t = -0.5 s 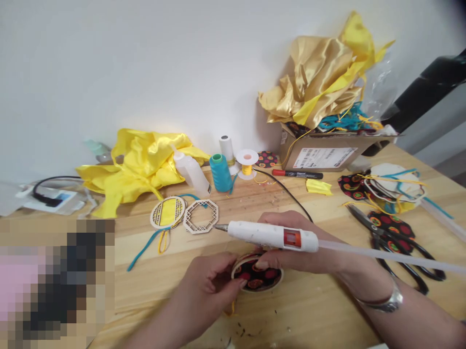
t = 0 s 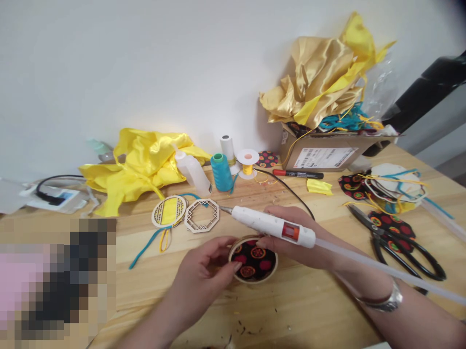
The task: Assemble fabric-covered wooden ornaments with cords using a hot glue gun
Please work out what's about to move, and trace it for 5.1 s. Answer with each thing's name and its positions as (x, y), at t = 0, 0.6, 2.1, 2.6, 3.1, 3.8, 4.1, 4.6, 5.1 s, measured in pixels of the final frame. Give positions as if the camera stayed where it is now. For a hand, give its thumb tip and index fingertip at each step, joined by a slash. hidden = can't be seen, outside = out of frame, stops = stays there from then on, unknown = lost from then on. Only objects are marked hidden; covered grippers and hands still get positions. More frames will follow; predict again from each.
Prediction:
round wooden ornament with black patterned fabric: (253, 259) (249, 250) (241, 243) (239, 246) (222, 247) (214, 251) (216, 252) stops
white hot glue gun: (273, 226) (277, 213) (277, 215) (275, 217) (301, 212) (307, 244) (303, 242) (302, 244) (305, 248)
left hand: (242, 261)/(245, 243) (243, 261)/(243, 241) (230, 241)/(235, 232) (233, 245)/(233, 235) (213, 242)/(218, 238) (204, 243)/(211, 239) (206, 246)/(211, 244) stops
right hand: (260, 243)/(271, 241) (258, 229)/(266, 230) (254, 230)/(261, 228) (251, 235)/(258, 231) (301, 236)/(283, 232) (320, 302)/(313, 259) (310, 288)/(308, 255) (300, 291)/(308, 253) (299, 285)/(310, 262)

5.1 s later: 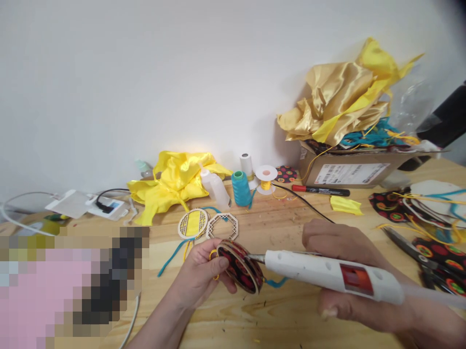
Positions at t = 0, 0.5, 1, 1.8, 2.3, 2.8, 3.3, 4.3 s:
round wooden ornament with black patterned fabric: (240, 268) (240, 267) (241, 266) (238, 261) (241, 263) (243, 265) (241, 262) (239, 258)
white hot glue gun: (332, 275) (338, 291) (342, 296) (348, 295) (342, 277) (332, 276) (334, 292) (335, 297)
left hand: (231, 262)/(234, 260) (232, 260)/(237, 257) (233, 260)/(238, 256) (231, 256)/(233, 254) (232, 258)/(237, 254) (236, 259)/(238, 255) (235, 256)/(236, 253) (234, 253)/(235, 250)
right hand: (326, 316)/(339, 292) (315, 325)/(333, 287) (314, 330)/(338, 289) (329, 338)/(346, 289) (328, 320)/(346, 288) (311, 316)/(337, 287) (307, 319)/(333, 282) (318, 315)/(329, 277)

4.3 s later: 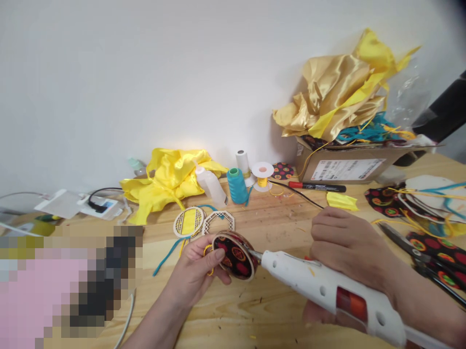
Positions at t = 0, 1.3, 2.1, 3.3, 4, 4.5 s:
white hot glue gun: (330, 293) (336, 249) (323, 257) (331, 253) (321, 250) (319, 268)
left hand: (228, 252)/(230, 248) (225, 247)/(228, 239) (225, 249)/(229, 241) (230, 257)/(233, 253) (228, 254)/(234, 247) (228, 252)/(234, 244)
right hand: (312, 311)/(324, 273) (318, 278)/(343, 274) (306, 292)/(339, 275) (324, 288)/(345, 276) (316, 283)/(332, 273) (296, 301)/(316, 271)

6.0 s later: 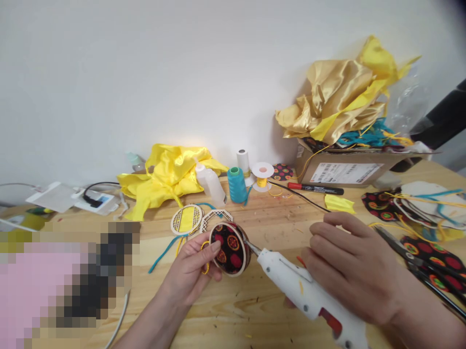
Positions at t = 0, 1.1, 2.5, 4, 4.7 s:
white hot glue gun: (309, 296) (311, 292) (300, 227) (301, 239) (302, 266)
right hand: (306, 256)/(311, 266) (293, 292)/(312, 273) (299, 244)/(292, 251) (287, 260)/(310, 259) (277, 283)/(302, 262)

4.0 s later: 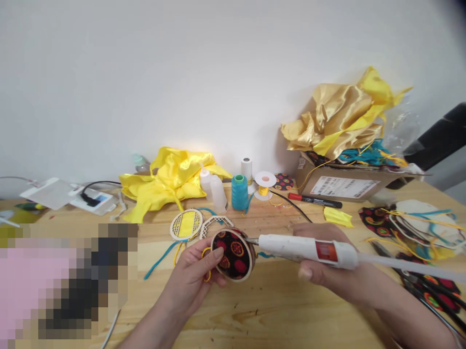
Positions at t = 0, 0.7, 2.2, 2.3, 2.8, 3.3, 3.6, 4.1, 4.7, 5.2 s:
round wooden ornament with black patterned fabric: (233, 254) (231, 250) (229, 248) (229, 247) (225, 244) (232, 250) (248, 267) (250, 272) (252, 270) (254, 267)
white hot glue gun: (307, 251) (305, 278) (305, 279) (305, 279) (304, 284) (325, 235) (293, 243) (290, 247) (291, 240) (291, 235)
left hand: (227, 249)/(229, 243) (227, 249)/(227, 241) (226, 246)/(226, 239) (226, 246)/(226, 239) (224, 244)/(221, 236) (229, 248)/(229, 242) (241, 261)/(244, 250) (243, 268)/(247, 258) (240, 266)/(239, 260) (239, 262)/(240, 252)
right hand: (295, 271)/(315, 271) (281, 295)/(305, 274) (280, 290)/(308, 273) (281, 293)/(308, 274) (286, 304)/(309, 280) (296, 256)/(298, 248) (267, 271)/(267, 251) (270, 267)/(276, 263) (272, 262)/(277, 258) (271, 256)/(276, 255)

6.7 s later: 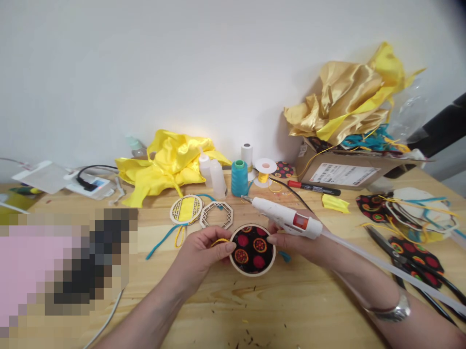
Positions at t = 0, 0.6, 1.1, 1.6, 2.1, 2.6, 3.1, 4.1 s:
round wooden ornament with black patterned fabric: (253, 250) (252, 246) (254, 239) (247, 237) (243, 239) (257, 273) (254, 268) (252, 251)
left hand: (236, 245)/(232, 241) (236, 239)/(235, 232) (239, 245)/(240, 228) (231, 232)/(234, 226) (229, 230)/(230, 227) (246, 255)/(246, 245) (242, 246)/(242, 241) (253, 279)/(247, 227)
right hand: (268, 238)/(273, 235) (268, 235)/(273, 235) (269, 228)/(274, 230) (262, 234)/(270, 235) (260, 241)/(265, 239) (264, 247)/(266, 247) (264, 247)/(271, 247) (265, 231)/(272, 235)

